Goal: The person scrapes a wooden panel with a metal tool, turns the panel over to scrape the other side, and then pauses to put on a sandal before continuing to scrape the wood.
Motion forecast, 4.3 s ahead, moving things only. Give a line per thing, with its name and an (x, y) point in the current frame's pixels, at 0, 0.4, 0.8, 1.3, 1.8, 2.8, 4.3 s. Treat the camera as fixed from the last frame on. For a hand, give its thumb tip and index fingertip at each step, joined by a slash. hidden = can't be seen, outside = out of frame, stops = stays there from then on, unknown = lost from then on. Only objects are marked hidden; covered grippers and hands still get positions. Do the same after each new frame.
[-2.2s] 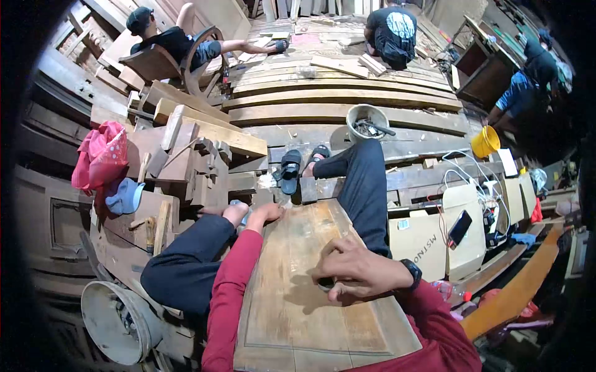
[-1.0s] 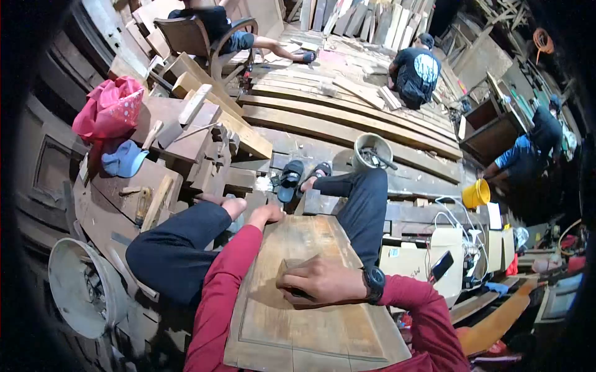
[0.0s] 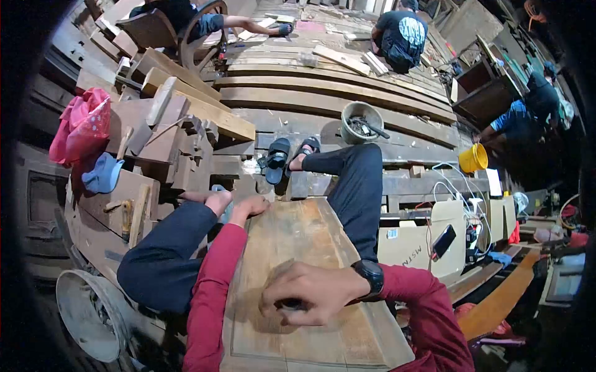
wooden panel: (303, 277) (300, 275) (301, 280) (299, 282) (291, 271) (300, 292) (298, 297)
metal scraper with dark handle: (284, 284) (278, 275) (281, 270) (287, 264) hidden hidden hidden
right hand: (285, 313)/(274, 308) (273, 318)/(263, 317) (286, 292)/(278, 293) (286, 283)/(285, 286) (326, 311)/(317, 315) (341, 244)/(342, 238) (348, 250)/(346, 243)

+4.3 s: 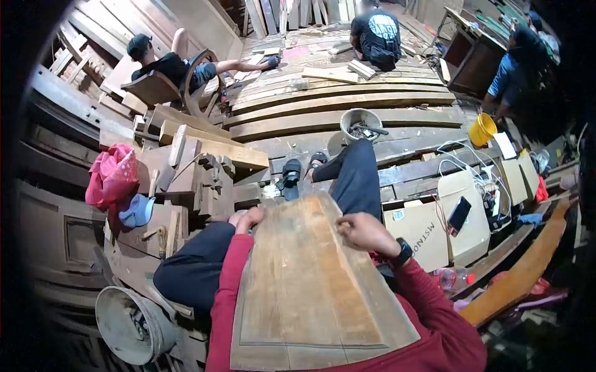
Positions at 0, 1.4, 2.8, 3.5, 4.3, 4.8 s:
wooden panel: (303, 277) (298, 223) (270, 211) (265, 220) (297, 197) (290, 210)
right hand: (339, 228)/(340, 224) (315, 169)/(308, 165) (294, 156)/(286, 150) (285, 167)/(279, 162) (336, 153)/(328, 144) (320, 166)/(317, 160)

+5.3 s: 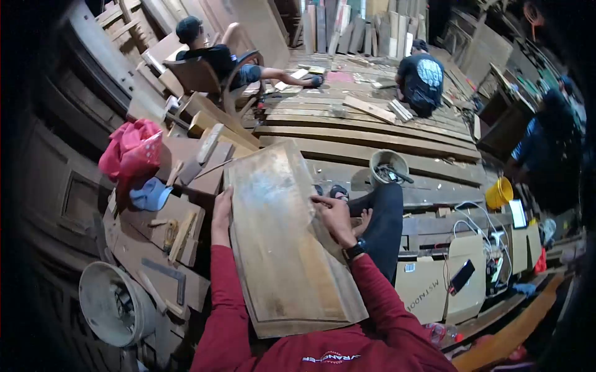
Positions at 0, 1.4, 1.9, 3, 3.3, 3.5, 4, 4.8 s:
wooden panel: (282, 237) (258, 221) (258, 214) (256, 219) (281, 224) (276, 233) (276, 227) (266, 227)
metal scraper with dark handle: hidden hidden hidden (349, 239) (342, 243) (341, 241) (342, 239) (286, 264)
black slide sandal: hidden (311, 200) (325, 187) (332, 192) (332, 203) (332, 202) (331, 202) (327, 207)
left hand: (231, 186)/(239, 188) (230, 178)/(231, 184) (232, 172)/(233, 178) (185, 183)/(188, 177) (215, 188)/(222, 183) (212, 195)/(220, 193) (219, 182)/(226, 186) (214, 192)/(211, 205)
right hand: (319, 204)/(314, 198) (308, 203)/(308, 204) (315, 185)/(315, 181) (326, 210)/(327, 208) (323, 220)/(325, 216) (322, 221)/(325, 217) (323, 215)/(322, 210) (290, 305)/(282, 297)

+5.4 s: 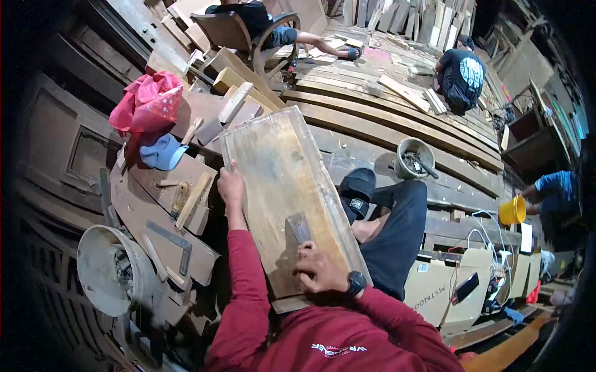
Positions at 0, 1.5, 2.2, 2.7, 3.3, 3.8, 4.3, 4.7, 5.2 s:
metal scraper with dark handle: (302, 236) (307, 239) (304, 235) (303, 225) (291, 235) (299, 244) (299, 244) (299, 244) (318, 233)
left hand: (232, 160)/(227, 171) (272, 147)/(267, 134) (274, 151)/(268, 138) (272, 149)/(269, 138) (235, 144)/(238, 137) (236, 115)/(236, 108) (286, 85)/(287, 81) (270, 114)/(272, 111) (271, 148)/(271, 141)
right hand: (300, 273)/(296, 268) (308, 274)/(306, 270) (303, 267)/(301, 264) (301, 259)/(297, 255) (278, 277)/(269, 264) (252, 352)/(222, 343) (248, 260)/(229, 232) (327, 210)/(334, 197) (326, 261)/(323, 234)

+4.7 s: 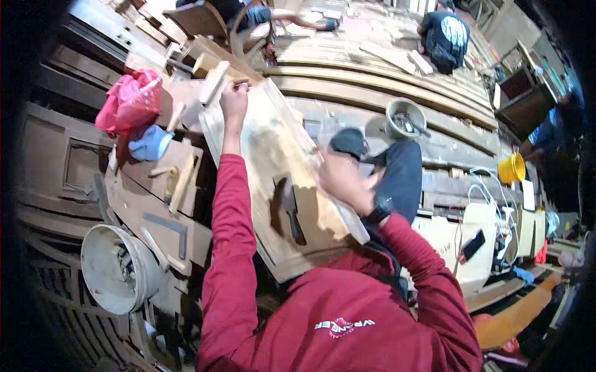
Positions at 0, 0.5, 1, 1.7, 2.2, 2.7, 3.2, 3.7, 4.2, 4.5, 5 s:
wooden panel: (277, 177) (278, 165) (276, 169) (276, 165) (276, 161) (274, 163) (269, 164) (269, 161) (267, 163) (270, 161) (272, 161)
metal scraper with dark handle: (292, 210) (305, 192) (298, 198) (294, 196) (294, 201) (295, 192) (291, 188) (294, 199) (296, 197) (297, 199) (291, 188)
left hand: (245, 83)/(247, 81) (251, 118)/(250, 111) (251, 118)/(253, 116) (250, 121)/(253, 118) (245, 117)/(249, 115) (255, 115)/(257, 112) (254, 116)/(256, 114) (256, 116)/(257, 116) (255, 114)/(256, 112) (255, 113)/(257, 111) (256, 118)/(259, 116)
right hand: (312, 167)/(317, 154) (318, 222)/(312, 194) (302, 223)/(297, 199) (302, 223)/(296, 197) (301, 224)/(295, 198) (304, 219)/(300, 194) (305, 218)/(299, 196) (305, 226)/(298, 201) (304, 221)/(298, 195) stops

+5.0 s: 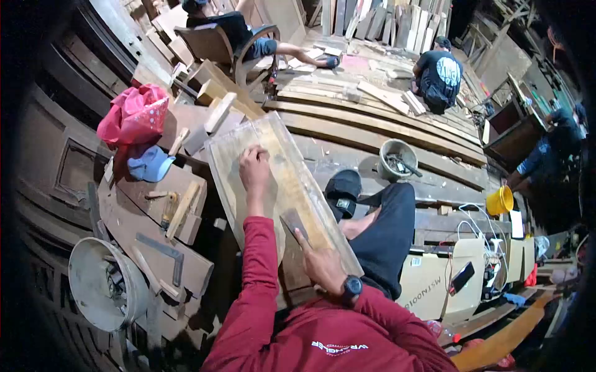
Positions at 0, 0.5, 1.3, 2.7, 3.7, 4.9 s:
metal scraper with dark handle: (296, 227) (295, 232) (296, 239) (299, 241) (296, 227) (293, 230)

